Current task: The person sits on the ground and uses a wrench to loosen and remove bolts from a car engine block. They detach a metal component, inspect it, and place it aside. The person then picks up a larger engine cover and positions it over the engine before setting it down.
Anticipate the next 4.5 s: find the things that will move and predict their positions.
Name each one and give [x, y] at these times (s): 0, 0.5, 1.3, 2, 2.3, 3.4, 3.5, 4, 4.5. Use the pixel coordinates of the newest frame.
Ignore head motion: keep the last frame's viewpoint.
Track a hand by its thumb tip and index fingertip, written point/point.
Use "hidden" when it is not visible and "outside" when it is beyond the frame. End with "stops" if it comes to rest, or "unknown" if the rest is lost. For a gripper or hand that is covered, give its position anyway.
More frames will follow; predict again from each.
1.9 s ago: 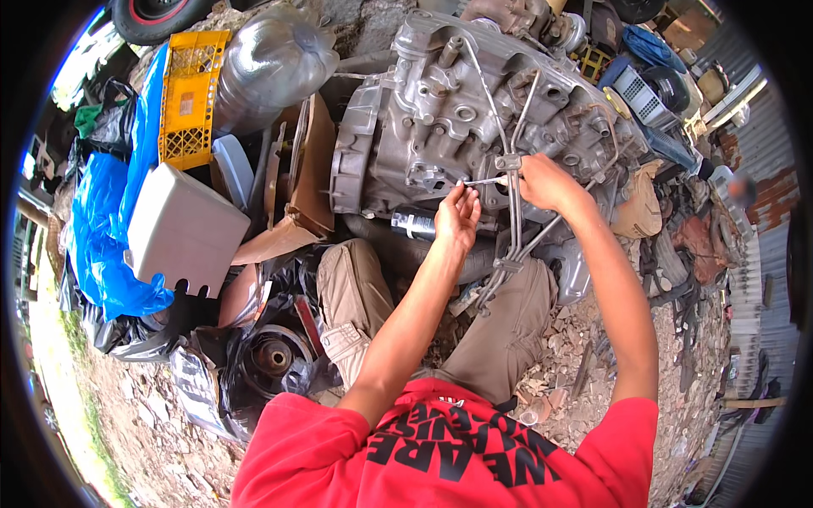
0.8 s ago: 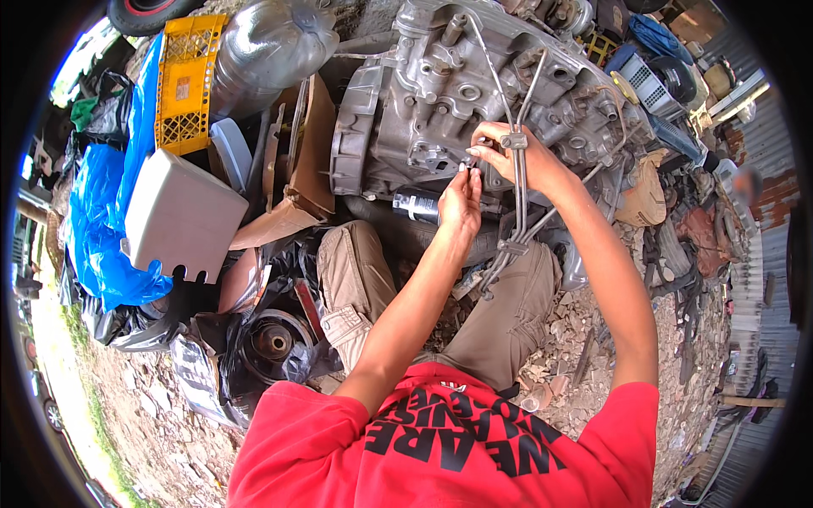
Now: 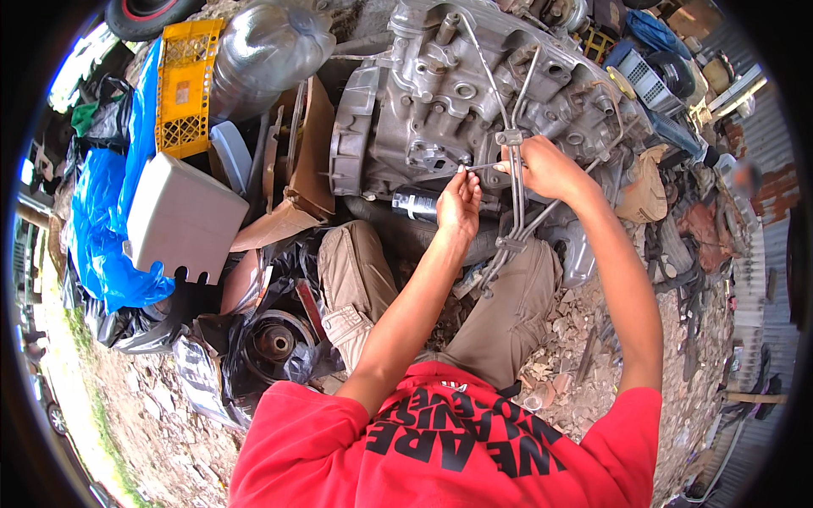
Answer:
small steel wrench: [488, 165] [481, 149] [480, 150] [488, 155] [489, 166] [480, 153] [481, 156] hidden hidden
left hand: [461, 170]/[464, 169] [460, 164]/[463, 163] [461, 167]/[464, 164] [459, 162]/[463, 160] [462, 168]/[466, 168] [459, 161]/[464, 161] [459, 161]/[465, 163] [479, 128]/[478, 139] [539, 123]/[533, 162]
right hand: [501, 167]/[515, 164] [492, 143]/[496, 137] [481, 148]/[488, 146] [511, 146]/[515, 145] [506, 165]/[513, 162] [496, 141]/[510, 146] [497, 140]/[513, 147] [539, 144]/[541, 141] [574, 134]/[578, 150]

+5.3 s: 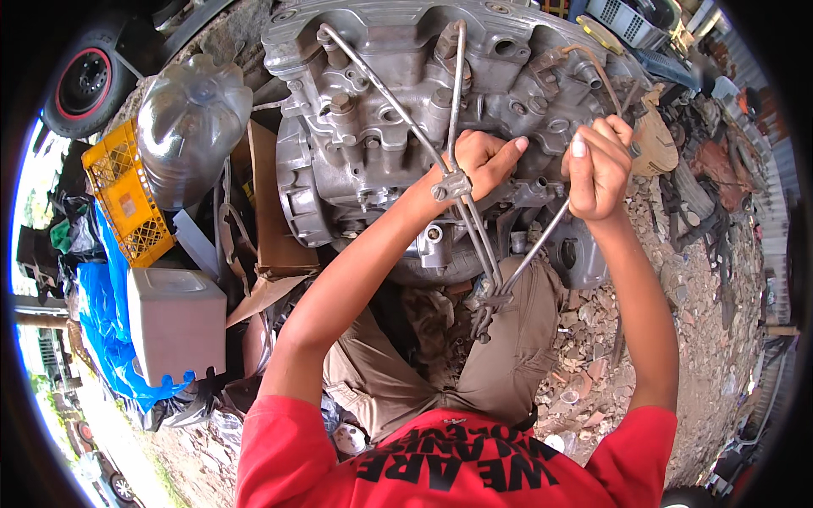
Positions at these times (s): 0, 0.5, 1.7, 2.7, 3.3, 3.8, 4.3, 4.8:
small steel wrench: hidden hidden hidden [526, 311] [506, 328] [530, 372] stops
long steel bolt: hidden hidden hidden hidden hidden [478, 333] [501, 316] [527, 296]
left hand: [524, 140]/[496, 180] [480, 152]/[480, 195] [406, 236]/[425, 271] [467, 284]/[466, 301] [484, 328]/[483, 322] [440, 341]/[442, 332] [458, 291]/[458, 294] [456, 291]/[457, 296]
right hand: [573, 142]/[580, 168] [569, 131]/[588, 165] [559, 246]/[553, 237] [500, 250]/[489, 246] [499, 331]/[503, 324] [480, 342]/[485, 336] [489, 336]/[495, 331] [525, 298]/[527, 293]

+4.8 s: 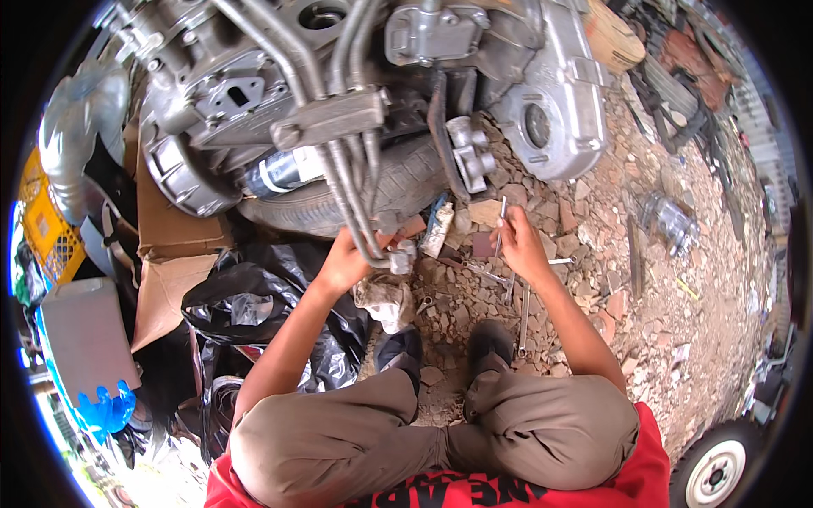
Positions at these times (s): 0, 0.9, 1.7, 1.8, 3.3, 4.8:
metal thermostat housing with flange: [469, 154] [474, 146] [478, 157] [481, 157] [414, 289] [409, 298]
piece of reddish-brown sandpaper: [485, 244] [485, 244] [485, 244] [485, 244] [485, 247] [424, 262]
left hand: [388, 225]/[396, 234] [321, 183]/[398, 223] [353, 186]/[380, 230] [354, 185]/[381, 230] [406, 262]/[423, 272] [402, 264]/[407, 271]
right hand: [500, 224]/[500, 216] [457, 167]/[493, 137] [501, 152]/[485, 141] [503, 154]/[486, 143] [496, 253]/[504, 232] [428, 309]/[423, 266]

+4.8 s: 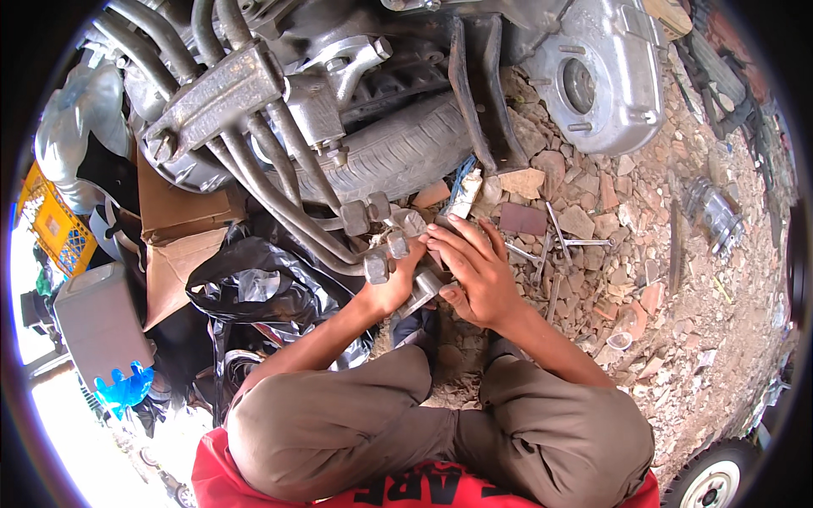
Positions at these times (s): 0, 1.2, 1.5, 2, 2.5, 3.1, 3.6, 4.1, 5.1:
metal thermostat housing with flange: [423, 279] [425, 264] [424, 258] [423, 255] [418, 243] [427, 248] [422, 265] [428, 255] [422, 264]
piece of reddish-brown sandpaper: [441, 241] [445, 218] [446, 219] [485, 241] [526, 224] [480, 262] [446, 239] [501, 203] [443, 239]
left hand: [418, 239]/[426, 245] [408, 233]/[415, 224] [417, 254]/[420, 232] [411, 227]/[417, 238] [392, 229]/[428, 211] [406, 219]/[430, 206] [410, 231]/[427, 231] [411, 220]/[436, 226] [394, 214]/[427, 227]
right hand: [441, 296]/[439, 245] [441, 312]/[442, 235] [437, 283]/[445, 233] [500, 218]/[475, 232] [513, 225]/[518, 214] [473, 261]/[468, 239] [468, 263]/[440, 230] [500, 219]/[489, 197] [429, 320]/[429, 247]

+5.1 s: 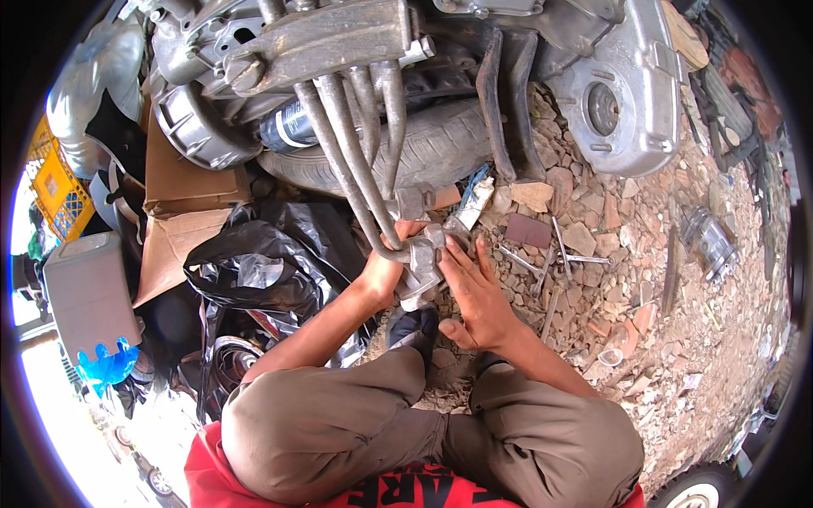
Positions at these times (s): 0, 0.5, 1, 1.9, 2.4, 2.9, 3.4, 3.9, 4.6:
metal thermostat housing with flange: [429, 264] [433, 272] [432, 259] [446, 240] [466, 257] [466, 258] [440, 253] stops
piece of reddish-brown sandpaper: [455, 241] [468, 218] [466, 238] [479, 246] [497, 234] [484, 229] [509, 225] [477, 232] [463, 238]
left hand: [406, 212]/[436, 228] [421, 227]/[426, 229] [419, 218]/[421, 238] [461, 253]/[447, 221] [476, 275]/[465, 224] [474, 279]/[464, 228] [425, 234]/[448, 230] [421, 229]/[448, 232] [426, 238]/[441, 240]
right hand: [437, 320]/[442, 248] [430, 313]/[451, 221] [475, 264]/[476, 224] [506, 246]/[494, 218] [543, 234]/[493, 214] [543, 235]/[500, 209] [520, 230]/[524, 212] [493, 259]/[492, 238] [478, 266]/[468, 233]

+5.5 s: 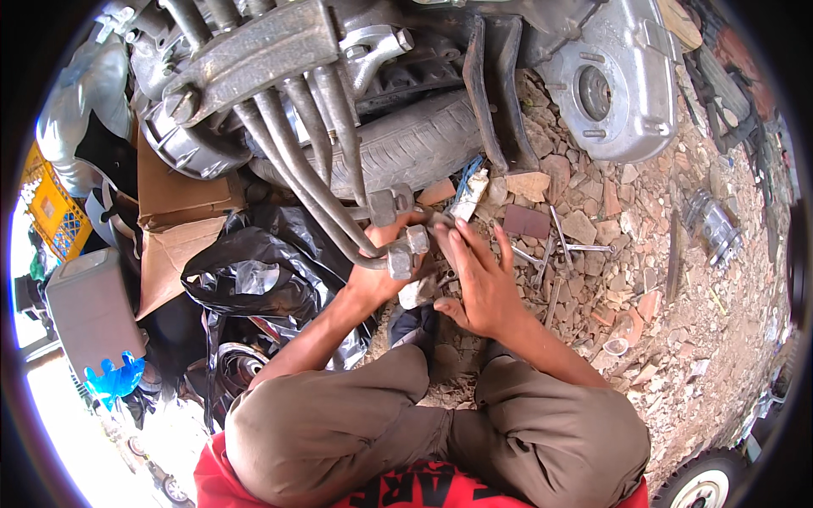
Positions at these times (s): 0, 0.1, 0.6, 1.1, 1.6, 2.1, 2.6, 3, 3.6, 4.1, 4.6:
metal thermostat housing with flange: [433, 251] [432, 255] [442, 240] [440, 245] [455, 238] [437, 255] [446, 244] [448, 254] [436, 252] stops
piece of reddish-brown sandpaper: [443, 232] [444, 234] [524, 212] [473, 237] [481, 250] [457, 233] [468, 239] [474, 236] [512, 222] [474, 254] [503, 227]
left hand: [422, 240]/[424, 228] [422, 238]/[423, 227] [440, 247]/[432, 219] [451, 266]/[441, 225] [458, 259]/[449, 222] [452, 272]/[444, 237] [452, 263]/[443, 230] [449, 275]/[446, 246] [440, 265]/[438, 224] [442, 279]/[447, 239] [435, 268]/[443, 226]
right hand: [435, 302]/[455, 233] [433, 301]/[455, 232] [517, 223]/[521, 208] [466, 246]/[477, 234] [474, 251]/[483, 232] [468, 242]/[475, 238] [474, 237]/[477, 244] [473, 235]/[474, 250] [517, 227]/[513, 212] [491, 260]/[482, 239] [508, 240]/[519, 216]

